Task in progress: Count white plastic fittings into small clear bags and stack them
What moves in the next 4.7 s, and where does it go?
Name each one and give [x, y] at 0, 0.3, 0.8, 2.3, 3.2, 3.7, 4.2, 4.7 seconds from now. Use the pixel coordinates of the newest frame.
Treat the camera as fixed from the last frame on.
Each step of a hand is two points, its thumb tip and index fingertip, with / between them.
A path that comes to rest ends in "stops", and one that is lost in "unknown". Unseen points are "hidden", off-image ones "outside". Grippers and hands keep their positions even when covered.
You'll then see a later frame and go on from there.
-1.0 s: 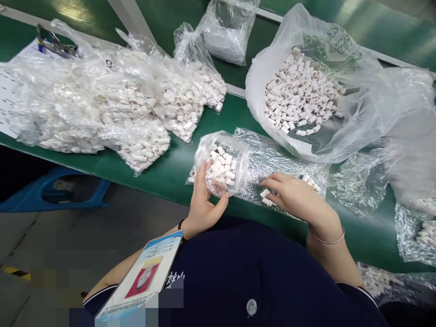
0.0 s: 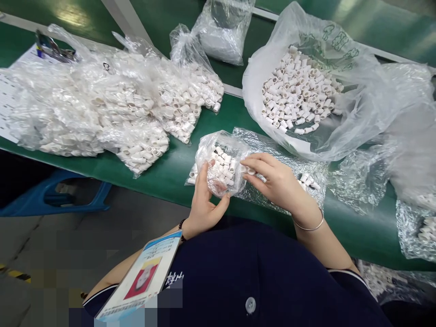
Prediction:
small bunch of white plastic fittings: hidden hidden hidden hidden [298, 198] [254, 180] hidden hidden
small bunch of white plastic fittings: hidden hidden hidden hidden hidden [315, 184] [314, 186] [279, 172]
right hand: [249, 176]/[240, 168] [278, 172]/[270, 165] [279, 197]/[270, 198] [269, 181]/[262, 168] [299, 197]/[291, 190] [265, 190]/[252, 179] [306, 183]/[306, 179] [281, 183]/[275, 173]

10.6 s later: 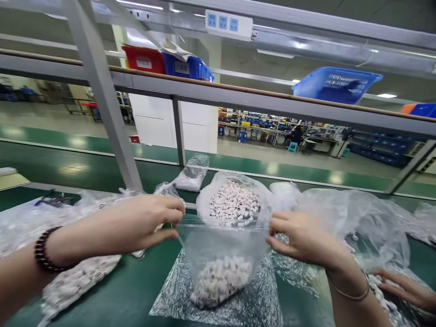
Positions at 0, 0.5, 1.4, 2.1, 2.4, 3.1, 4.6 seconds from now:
small clear bag of white fittings: [222, 263] [226, 269] [224, 279] [221, 290] [222, 290] [221, 290] [219, 285]
left hand: [180, 223]/[172, 230] [188, 255]/[192, 204] [215, 224]/[222, 222] [235, 271]/[227, 279] [235, 274]/[228, 281] [233, 265]/[230, 278] [232, 264]/[218, 273]
right hand: [267, 233]/[272, 241] [260, 254]/[269, 217] [251, 223]/[239, 220] [229, 240]/[230, 245] [238, 231]/[239, 242] [234, 247]/[229, 248] [223, 256]/[221, 253]

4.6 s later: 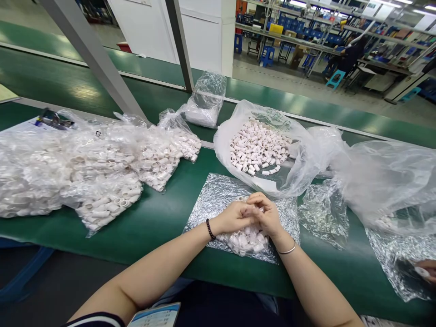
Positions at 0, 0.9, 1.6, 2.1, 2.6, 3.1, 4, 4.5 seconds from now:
small clear bag of white fittings: [247, 234] [240, 232] [238, 229] [243, 230] [240, 232] [243, 231] [252, 222] [246, 217]
left hand: [261, 218]/[244, 221] [255, 198]/[258, 200] [255, 209]/[254, 204] [250, 206]/[257, 203] [246, 202]/[253, 203] [247, 203]/[253, 200] [258, 219]/[254, 227] [263, 236]/[255, 247]
right hand: [252, 210]/[248, 204] [248, 213]/[241, 212] [252, 204]/[257, 192] [252, 202]/[258, 194] [254, 198]/[248, 193] [255, 196]/[254, 202] [261, 192]/[263, 188] [263, 192]/[263, 190]

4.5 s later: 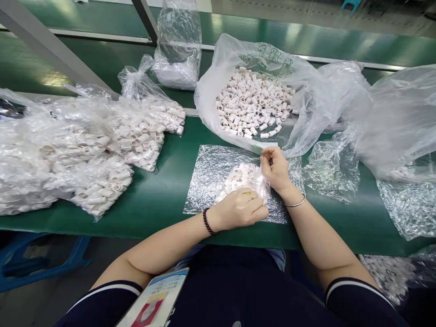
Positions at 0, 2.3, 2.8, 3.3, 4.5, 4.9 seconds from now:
small clear bag of white fittings: [245, 185] [237, 194] [241, 196] stops
left hand: [264, 201]/[256, 212] [270, 206]/[280, 194] [266, 200]/[280, 180] [265, 201]/[276, 176] [273, 214]/[276, 178] [269, 203]/[276, 176]

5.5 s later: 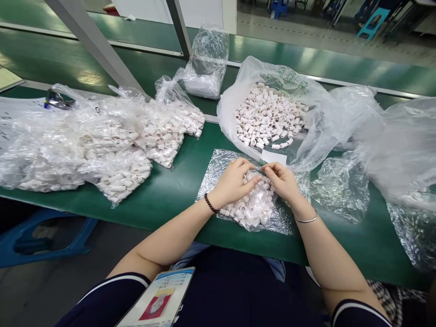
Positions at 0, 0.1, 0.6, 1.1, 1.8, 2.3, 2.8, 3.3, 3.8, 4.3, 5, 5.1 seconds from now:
small clear bag of white fittings: [251, 202] [251, 202] [254, 205] [250, 206] [249, 207] [248, 208] [252, 205] [252, 205] [248, 209] [251, 205] [263, 216] [259, 213]
left hand: [263, 178]/[257, 170] [266, 196]/[259, 182] [250, 221]/[273, 197] [263, 210]/[260, 213] [269, 207]/[268, 211] [270, 211]/[267, 214] [271, 210]/[268, 212] [275, 211]/[271, 217] [266, 179]/[265, 183] [277, 202]/[266, 155] [275, 210]/[270, 206] [269, 199]/[266, 201]
right hand: [265, 166]/[263, 170] [263, 167]/[261, 173] [262, 175]/[259, 177] [259, 185]/[252, 182] [255, 187]/[246, 182] [254, 189]/[253, 187] [256, 181]/[255, 181] [263, 170]/[266, 169] [271, 175]/[276, 173] [265, 178]/[257, 175] [291, 213]/[269, 219] [280, 214]/[266, 206]

